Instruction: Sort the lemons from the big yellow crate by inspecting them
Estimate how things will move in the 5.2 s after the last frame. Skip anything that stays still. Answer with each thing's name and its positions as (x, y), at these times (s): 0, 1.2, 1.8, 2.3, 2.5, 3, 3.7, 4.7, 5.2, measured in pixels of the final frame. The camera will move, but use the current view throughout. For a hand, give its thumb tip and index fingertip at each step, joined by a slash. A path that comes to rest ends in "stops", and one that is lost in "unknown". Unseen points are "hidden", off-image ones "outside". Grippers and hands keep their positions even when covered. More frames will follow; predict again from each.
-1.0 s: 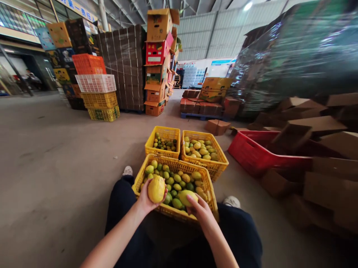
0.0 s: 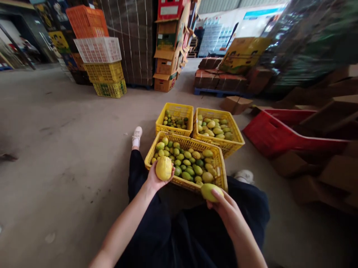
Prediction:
large yellow lemon: (164, 168) (178, 165) (180, 162) (173, 170) (167, 186) (165, 189) (186, 161) hidden hidden
yellow-green oblong lemon: (211, 193) (203, 167) (199, 166) (189, 176) (185, 167) hidden hidden hidden hidden
left hand: (160, 160)/(170, 159) (176, 153)/(182, 155) (176, 155)/(183, 154) (170, 164)/(176, 165) (165, 179)/(172, 180) (163, 181)/(170, 184) (186, 153)/(190, 158) (162, 166)/(161, 168) (162, 167)/(162, 169)
right hand: (211, 188)/(206, 188) (199, 168)/(201, 161) (205, 161)/(197, 160) (191, 172)/(188, 173) (187, 159)/(184, 160) (187, 160)/(183, 161) (193, 181)/(191, 183) (191, 181)/(190, 182) (182, 179)/(181, 176)

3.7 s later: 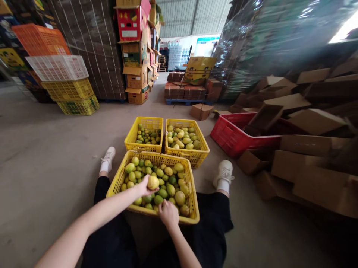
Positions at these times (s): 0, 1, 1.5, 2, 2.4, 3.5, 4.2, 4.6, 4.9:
small dark green lemon: hidden hidden hidden hidden hidden (137, 174) (129, 183) (133, 189) (134, 186)
large yellow-green lemon: hidden hidden hidden hidden hidden (164, 200) (142, 188) (149, 190) (151, 190)
left hand: (152, 173)/(157, 177) (129, 193)/(130, 194) (130, 193)/(131, 195) (130, 194)/(130, 196) (138, 188)/(138, 187) (139, 178)/(136, 168) (130, 186)/(128, 181) (127, 182)/(137, 190) (131, 179)/(137, 191)
right hand: (163, 203)/(162, 206) (162, 204)/(162, 205) (154, 202)/(153, 198) (157, 194)/(161, 193) (155, 202)/(159, 199) (158, 195)/(166, 192) (140, 192)/(146, 181) (146, 190)/(152, 182) (148, 191)/(154, 186)

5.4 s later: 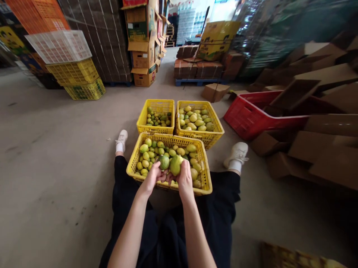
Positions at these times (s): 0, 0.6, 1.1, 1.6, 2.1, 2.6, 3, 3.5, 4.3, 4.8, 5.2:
small dark green lemon: (164, 162) (162, 163) (161, 161) (160, 162) (161, 161) (159, 154) (157, 159) (160, 162) (161, 176) (161, 138) hidden
large yellow-green lemon: (176, 165) (174, 166) (175, 164) (174, 164) (179, 163) (184, 162) (183, 164) (182, 164) (186, 169) (188, 177) (177, 185)
left hand: (161, 159)/(169, 166) (161, 161)/(164, 165) (165, 166)/(159, 156) (163, 163)/(158, 157) (156, 154)/(163, 159) (159, 149)/(159, 152) (155, 148)/(161, 156) (157, 151)/(163, 157) (163, 171)/(164, 175) (153, 136)/(154, 138) (154, 169)/(154, 172)
right hand: (183, 160)/(177, 162) (174, 163)/(172, 163) (165, 169)/(176, 158) (169, 169)/(175, 154) (183, 160)/(179, 161) (186, 159)/(185, 160) (185, 159)/(183, 159) (189, 160)/(182, 160) (192, 162)/(185, 161) (190, 168)/(186, 168) (177, 175)/(174, 176)

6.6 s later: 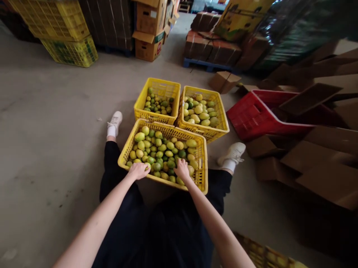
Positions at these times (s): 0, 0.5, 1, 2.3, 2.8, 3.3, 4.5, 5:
plump yellow lemon: hidden hidden hidden hidden hidden (165, 156) (160, 172) (161, 179)
left hand: (149, 167)/(147, 169) (150, 167)/(147, 168) (157, 165)/(157, 159) (172, 168)/(173, 171) (175, 170)/(173, 168) (159, 147)/(165, 155) (156, 168)/(157, 164) (156, 173)/(160, 165)
right hand: (175, 168)/(176, 161) (176, 157)/(175, 155) (190, 164)/(193, 162) (177, 174)/(179, 169) (177, 173)/(180, 168) (177, 172)/(181, 166) (172, 166)/(174, 161) (178, 166)/(175, 161)

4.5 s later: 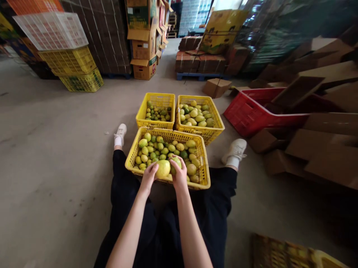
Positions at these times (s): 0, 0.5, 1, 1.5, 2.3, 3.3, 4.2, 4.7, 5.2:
plump yellow lemon: (162, 168) (162, 172) (159, 172) (157, 171) (155, 163) (145, 165) (148, 171) (149, 172) (151, 169)
green and yellow lemon: (175, 165) (175, 167) (174, 167) (172, 168) (170, 165) (166, 170) (172, 172) (171, 171) (173, 168)
left hand: (158, 164)/(159, 162) (157, 166)/(160, 161) (158, 164)/(158, 160) (154, 160)/(154, 158) (147, 159)/(155, 156) (143, 158)/(150, 151) (145, 162)/(145, 159) (145, 161)/(146, 161) (146, 161)/(148, 154)
right hand: (170, 160)/(173, 157) (176, 160)/(174, 157) (175, 159)/(173, 157) (174, 160)/(171, 159) (173, 159)/(172, 161) (170, 162)/(167, 166) (175, 162)/(169, 163) (175, 162)/(169, 163) (177, 162)/(172, 159)

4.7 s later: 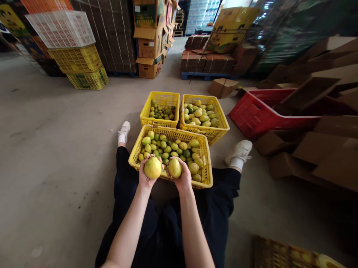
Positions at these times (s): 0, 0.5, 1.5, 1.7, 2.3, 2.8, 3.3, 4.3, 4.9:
plump yellow lemon: (153, 167) (154, 165) (159, 169) (174, 167) (185, 172) (178, 169) (178, 169) (179, 165) (183, 166)
green and yellow lemon: (175, 167) (176, 165) (161, 163) (159, 163) (159, 162) (164, 163) (161, 162) (162, 158) (164, 159)
right hand: (179, 159)/(172, 159) (180, 159)/(175, 157) (152, 171)/(158, 159) (172, 164)/(177, 158) (188, 165)/(185, 165) (181, 162)/(178, 162) (180, 161)/(175, 161) (182, 157)/(178, 158) (189, 157)/(183, 155)

